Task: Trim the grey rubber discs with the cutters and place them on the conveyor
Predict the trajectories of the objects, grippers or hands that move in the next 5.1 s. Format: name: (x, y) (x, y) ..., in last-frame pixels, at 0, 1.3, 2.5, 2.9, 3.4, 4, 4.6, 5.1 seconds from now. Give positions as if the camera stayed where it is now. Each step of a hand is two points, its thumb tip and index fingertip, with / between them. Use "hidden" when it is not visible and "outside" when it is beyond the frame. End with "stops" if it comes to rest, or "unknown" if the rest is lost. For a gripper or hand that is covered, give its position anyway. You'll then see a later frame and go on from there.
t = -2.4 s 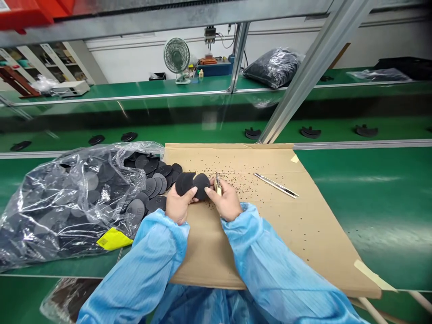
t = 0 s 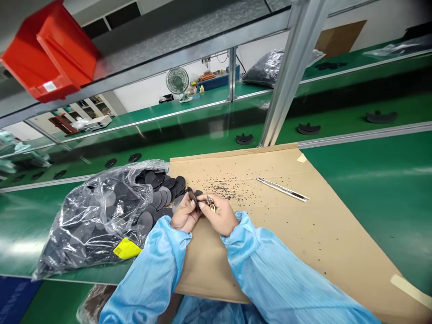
small cutters with cream handles: (211, 204) (228, 189) hidden (232, 195) (235, 193) (217, 193) (205, 201) (205, 199)
bunch of grey rubber discs: (194, 199) (168, 152) (159, 154) stops
bunch of grey rubber discs: (244, 140) (244, 140) (244, 140) (244, 140) (242, 131) (160, 197) (163, 200) (166, 199)
left hand: (196, 200)/(195, 192) (171, 155)/(168, 148) (241, 192)/(247, 192) (230, 145)/(221, 143) (233, 140)/(227, 135) (183, 187)/(180, 185) (185, 193)/(185, 190) (186, 193)/(185, 190)
right hand: (201, 203)/(196, 200) (218, 186)/(217, 186) (222, 185)/(220, 185) (226, 187)/(224, 185) (226, 186)/(227, 183) (209, 193)/(210, 185) (200, 202)/(198, 192) (207, 201)/(202, 194)

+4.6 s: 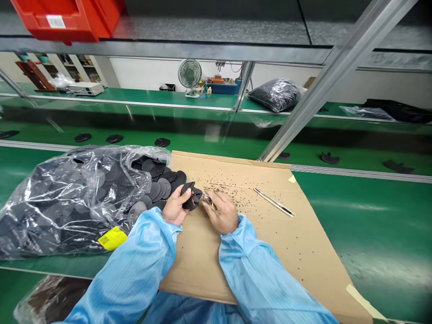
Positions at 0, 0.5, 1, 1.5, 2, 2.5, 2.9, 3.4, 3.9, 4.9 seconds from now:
small cutters with cream handles: (209, 201) (207, 199) (208, 201) (212, 200) (206, 205) (200, 208) (200, 208) (199, 210) (215, 200) (201, 197)
bunch of grey rubber discs: (190, 194) (190, 194) (192, 194) (190, 191) (191, 196) (193, 201) (194, 201) (196, 201) (199, 195) (178, 188)
left hand: (193, 190)/(190, 187) (193, 190)/(188, 186) (195, 190)/(188, 186) (191, 188)/(186, 183) (189, 186)/(190, 184) (195, 189)/(197, 189) (195, 190)/(198, 190) (196, 193)/(199, 193) (196, 191)/(194, 186) (181, 183)/(178, 182)
right hand: (204, 202)/(203, 190) (209, 201)/(204, 193) (206, 202)/(203, 194) (208, 202)/(204, 194) (202, 207)/(199, 197) (198, 211)/(194, 202) (198, 211)/(194, 203) (204, 213)/(195, 205) (209, 201)/(206, 193) (198, 199)/(196, 191)

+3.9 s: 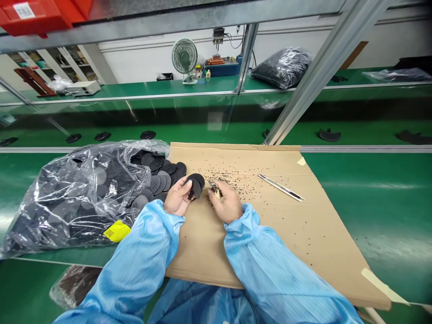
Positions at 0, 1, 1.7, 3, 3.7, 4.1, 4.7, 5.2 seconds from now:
small cutters with cream handles: (215, 189) (202, 187) (224, 185) (217, 186) (218, 186) (214, 189) (209, 193) (226, 187)
bunch of grey rubber discs: (195, 185) (185, 178) (195, 184) (196, 188) (197, 189) (194, 184) (194, 186) (181, 141)
left hand: (194, 182)/(193, 177) (179, 175)/(177, 173) (198, 185)/(193, 180) (202, 190)/(201, 185) (204, 191)/(203, 185) (197, 183)/(197, 181) (197, 184)/(200, 183) (188, 143)/(186, 136)
right hand: (210, 191)/(206, 183) (199, 190)/(197, 181) (219, 185)/(216, 174) (201, 189)/(204, 182) (201, 186)/(208, 185) (203, 187)/(201, 182) (204, 190)/(198, 189) (218, 180)/(224, 176)

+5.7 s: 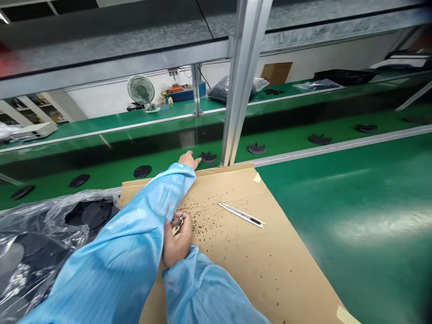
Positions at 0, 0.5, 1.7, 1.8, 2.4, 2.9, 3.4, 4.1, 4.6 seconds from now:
small cutters with cream handles: (178, 226) (180, 221) (161, 232) (160, 234) (149, 236) (153, 232) (157, 230) (145, 245) (148, 247)
bunch of grey rubber discs: (209, 158) (200, 155) (106, 245) (111, 243) (113, 244) (112, 243) (114, 238) (115, 253) (118, 255)
left hand: (199, 159)/(191, 153) (197, 155)/(198, 148) (120, 230)/(130, 220) (122, 229)/(131, 219) (126, 233)/(128, 223) (124, 233)/(127, 223) (121, 230)/(123, 220) (129, 232)/(134, 225) (129, 234)/(138, 226)
right hand: (167, 221)/(173, 215) (171, 218)/(174, 215) (143, 242)/(158, 211) (144, 241)/(156, 212) (145, 242)/(148, 226) (158, 236)/(150, 225) (153, 235)/(152, 223) (144, 252)/(142, 236) (157, 253)/(146, 240)

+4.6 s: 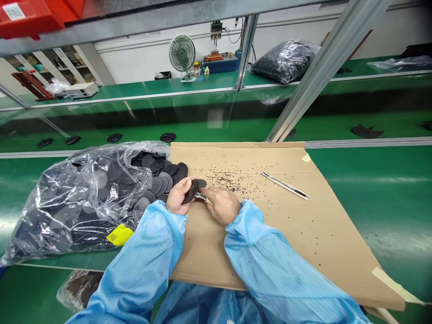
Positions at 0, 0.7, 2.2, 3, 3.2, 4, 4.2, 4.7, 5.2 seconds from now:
small cutters with cream handles: (201, 196) (195, 191) (221, 185) (222, 185) (219, 187) (220, 190) (227, 182) (227, 184) (231, 186)
bunch of grey rubber discs: (192, 191) (181, 175) (198, 185) (201, 188) (198, 185) (198, 183) (187, 164) (189, 137) (189, 137)
left hand: (194, 180)/(195, 178) (179, 172)/(174, 173) (202, 185)/(200, 177) (205, 189)/(203, 183) (200, 183)/(199, 179) (201, 184)/(199, 176) (194, 161)/(187, 152) (209, 158)/(206, 150) (205, 231)/(203, 229)
right hand: (209, 202)/(198, 191) (200, 195)/(192, 185) (210, 185)/(212, 182) (206, 189)/(212, 186) (206, 188)/(207, 184) (212, 186)/(210, 184) (219, 179)/(219, 178) (219, 180)/(218, 179) (222, 184)/(221, 181)

